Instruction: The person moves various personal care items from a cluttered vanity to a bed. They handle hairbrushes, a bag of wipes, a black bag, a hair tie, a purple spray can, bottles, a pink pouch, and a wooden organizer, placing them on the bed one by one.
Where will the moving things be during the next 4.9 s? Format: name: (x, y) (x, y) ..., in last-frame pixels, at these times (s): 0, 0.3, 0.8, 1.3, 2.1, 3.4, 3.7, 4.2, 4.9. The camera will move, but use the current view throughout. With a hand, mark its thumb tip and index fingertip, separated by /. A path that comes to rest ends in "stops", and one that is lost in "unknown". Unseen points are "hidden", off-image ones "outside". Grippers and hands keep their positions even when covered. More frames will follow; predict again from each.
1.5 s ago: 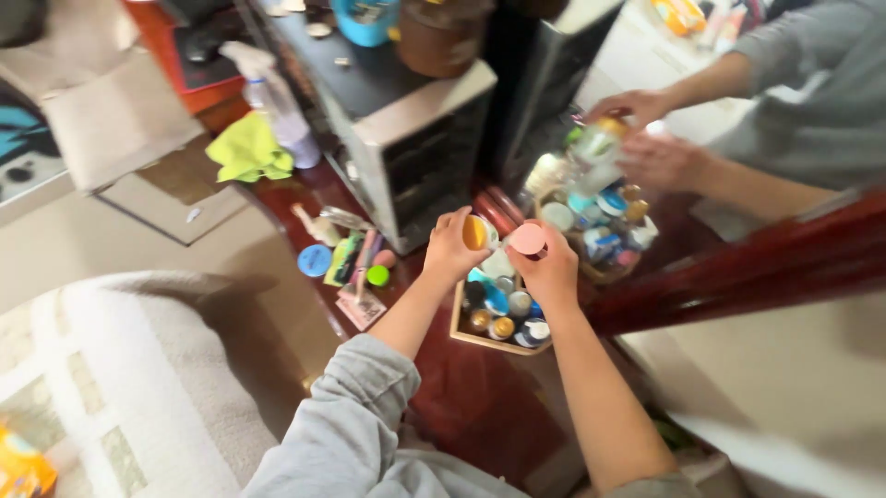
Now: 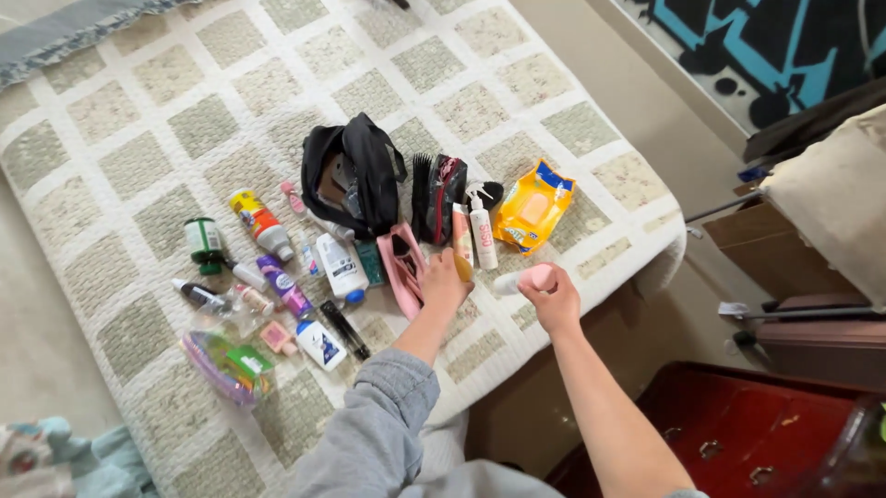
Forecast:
jar with amber lid: (461, 268) (455, 264) (447, 257) (439, 251) (425, 253) stops
white bottle with pink cap: (523, 281) (510, 276) (493, 273) (475, 270) stops
left hand: (467, 287)/(451, 256) (454, 265)/(451, 246) (452, 244)/(451, 238) (465, 260)/(465, 258) (608, 382)/(609, 368) outside outside outside outside
right hand: (519, 288)/(546, 265) (510, 270)/(535, 263) (499, 258)/(511, 265) (515, 280)/(517, 269) (661, 419)/(667, 395) outside outside outside outside

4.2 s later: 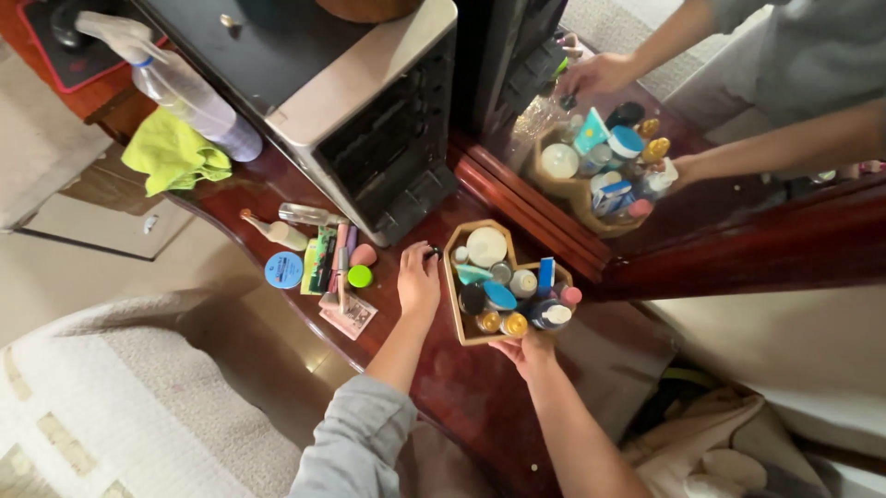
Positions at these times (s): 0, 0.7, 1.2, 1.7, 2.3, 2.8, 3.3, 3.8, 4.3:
heart-shaped wooden organizer with toiletries: (504, 288) (435, 335) (347, 356) (143, 418) outside outside outside stops
small black cap: (432, 253) (405, 297) (312, 326) (79, 414) outside outside outside outside outside
left hand: (435, 255)/(429, 251) (388, 279)/(390, 264) (321, 385)/(301, 371) (124, 471)/(119, 462) outside outside outside outside outside
right hand: (518, 317)/(518, 314) (464, 347)/(459, 345) (383, 363)/(379, 363) (176, 404)/(191, 403) outside outside outside outside outside

